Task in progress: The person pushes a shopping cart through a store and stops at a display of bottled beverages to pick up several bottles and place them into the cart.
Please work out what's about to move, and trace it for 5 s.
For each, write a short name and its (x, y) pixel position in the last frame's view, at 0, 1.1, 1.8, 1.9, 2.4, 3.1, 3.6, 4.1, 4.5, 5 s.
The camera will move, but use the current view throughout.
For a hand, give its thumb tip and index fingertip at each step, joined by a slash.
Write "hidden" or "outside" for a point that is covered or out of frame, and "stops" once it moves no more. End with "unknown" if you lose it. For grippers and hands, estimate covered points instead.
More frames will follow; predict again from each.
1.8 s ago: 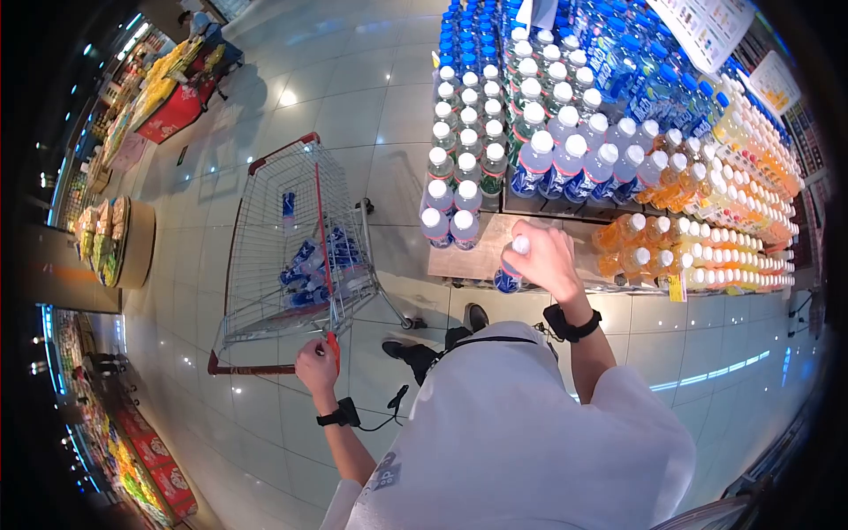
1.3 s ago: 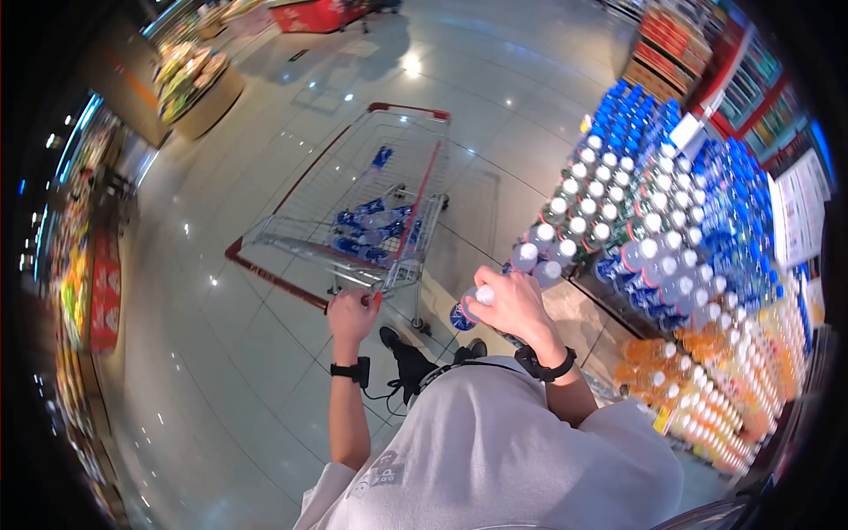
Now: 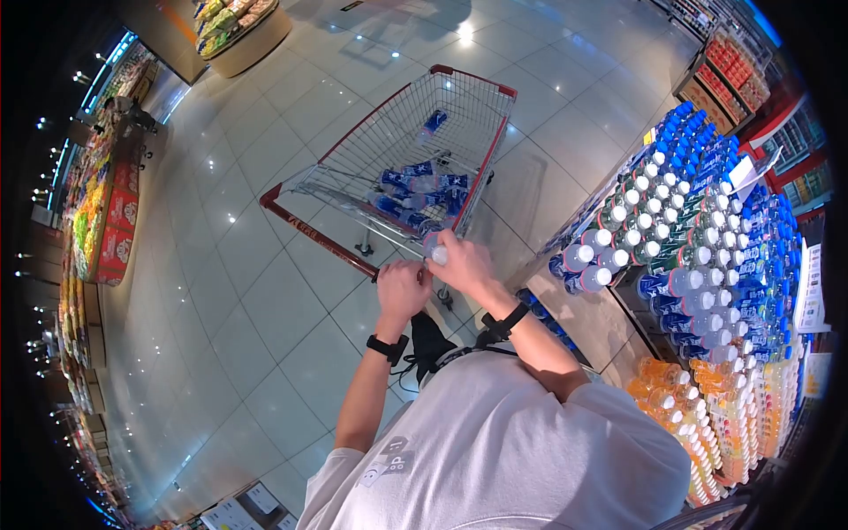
red-trimmed wire shopping cart: (408, 172) (434, 172) (451, 170) (450, 169) (451, 170) (449, 170) (444, 170) stops
blue-label bottle with white cap: (592, 278) (592, 278) (592, 278) (592, 278) (591, 279) (590, 289) (592, 295) (553, 300) (494, 218) (437, 251)
right hand: (432, 260)/(443, 243) (497, 282)/(504, 268) (607, 290)/(615, 280) (607, 294)/(616, 282) (593, 282)/(604, 265) (591, 288)/(607, 282) (593, 298)/(608, 296) (557, 297)/(567, 287) (493, 221)/(514, 210) (434, 269)/(439, 247)

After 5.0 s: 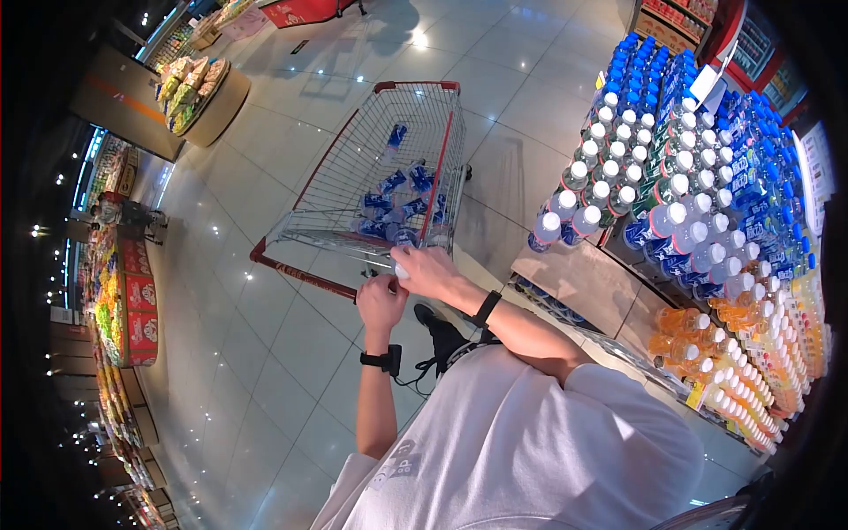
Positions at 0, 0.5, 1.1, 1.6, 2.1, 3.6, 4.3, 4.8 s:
red-trimmed wire shopping cart: (384, 185) (385, 185) (385, 185) (385, 184) (386, 184) (384, 185) (374, 190) (366, 194)
blue-label bottle with white cap: (404, 261) (407, 256) (415, 241) stops
blue-label bottle with white cap: (545, 229) (545, 229) (545, 229) (545, 229) (545, 229) (544, 237) (534, 266) (411, 221)
right hand: (404, 278)/(401, 257) (413, 270)/(412, 246) (450, 252)/(452, 245) (558, 218)/(560, 214) (598, 218)/(613, 194) (541, 242)/(548, 221) (524, 262)/(541, 252) (405, 236)/(415, 213)

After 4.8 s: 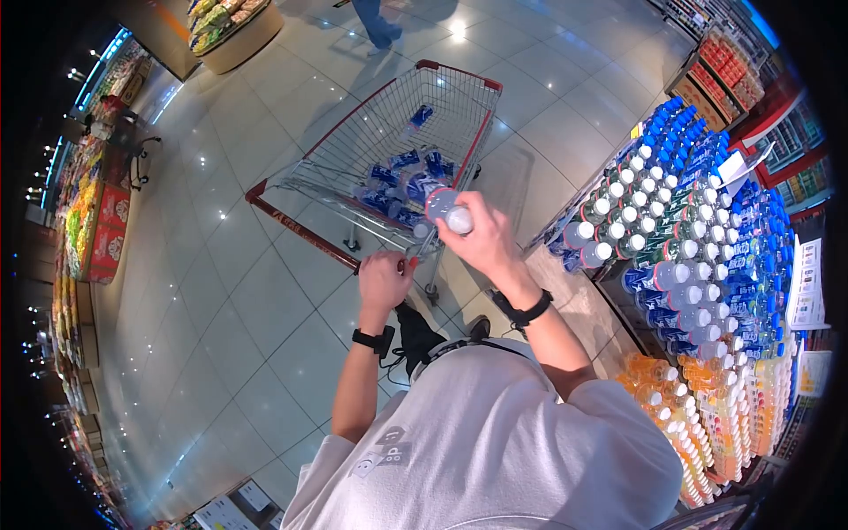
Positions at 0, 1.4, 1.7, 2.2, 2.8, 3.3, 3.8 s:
red-trimmed wire shopping cart: (398, 166) (399, 164) (397, 161) (391, 156) (384, 122) (424, 86) (477, 61)
blue-label bottle with white cap: (444, 207) (383, 177) (383, 177) hidden hidden hidden hidden
left hand: (405, 265)/(403, 264) (411, 266)/(405, 267) (400, 262)/(396, 256) (334, 236)/(309, 221) (340, 192)/(328, 178) (390, 136)/(375, 129) (462, 120)/(445, 122)
right hand: (441, 221)/(459, 201) (448, 265)/(451, 255) (438, 264)/(441, 253) (405, 259)/(414, 246) (409, 214)/(418, 205) (463, 238)/(472, 231) (506, 202)/(517, 200)

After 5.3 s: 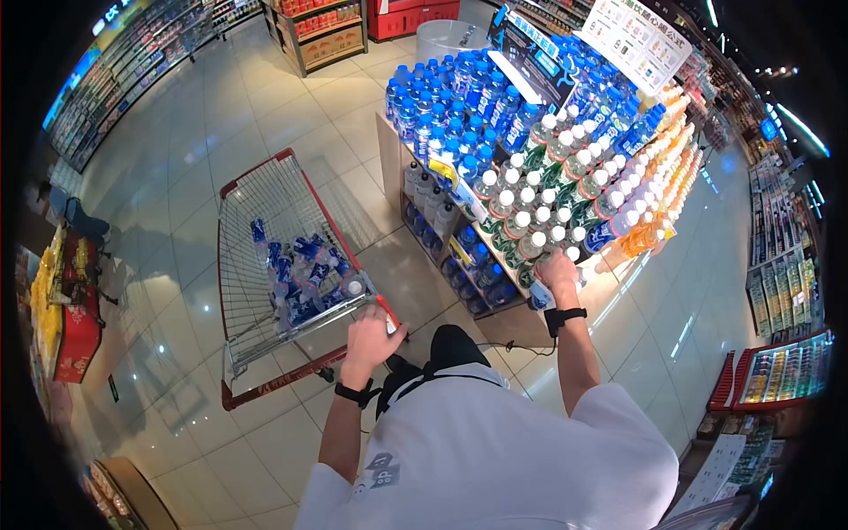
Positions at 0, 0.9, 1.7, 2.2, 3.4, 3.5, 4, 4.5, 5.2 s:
red-trimmed wire shopping cart: (285, 272) (273, 267) (262, 281) (263, 282) (268, 283) (267, 282) (278, 270) stops
green-label bottle with white cap: (543, 265) (550, 258) (367, 239) (374, 278) (286, 249) stops
green-label bottle with white cap: (576, 242) (576, 242) (576, 242) (576, 242) (576, 242) (576, 242) (576, 242) (554, 263) (555, 265)
right hand: (542, 263)/(555, 256) (551, 246)/(568, 239) (360, 253)/(369, 235) (365, 295)/(376, 276) (386, 299)/(381, 288) (399, 296)/(395, 286) (542, 241)/(545, 237) (562, 251)/(585, 233) (557, 259)/(567, 254)

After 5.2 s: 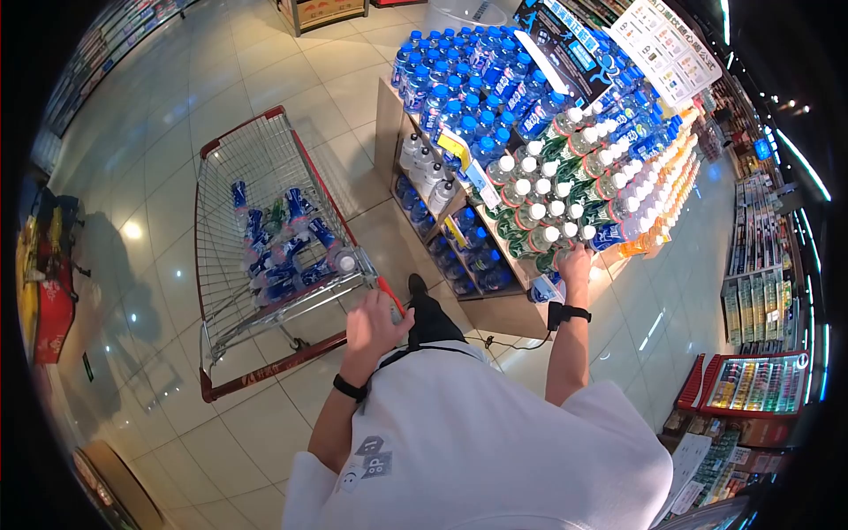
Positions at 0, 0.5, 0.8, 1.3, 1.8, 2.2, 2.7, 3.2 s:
red-trimmed wire shopping cart: (272, 245) (260, 248) (259, 251) (258, 255) (254, 258) stops
green-label bottle with white cap: (556, 257) (551, 258) (556, 259) (491, 264) (366, 239) (346, 270) stops
right hand: (562, 253)/(573, 249) (554, 257)/(571, 248) (573, 244)/(592, 243) (508, 241)/(529, 235) (389, 235)/(408, 220) (359, 276)/(371, 255) (344, 270)/(357, 249) (353, 268)/(365, 249)

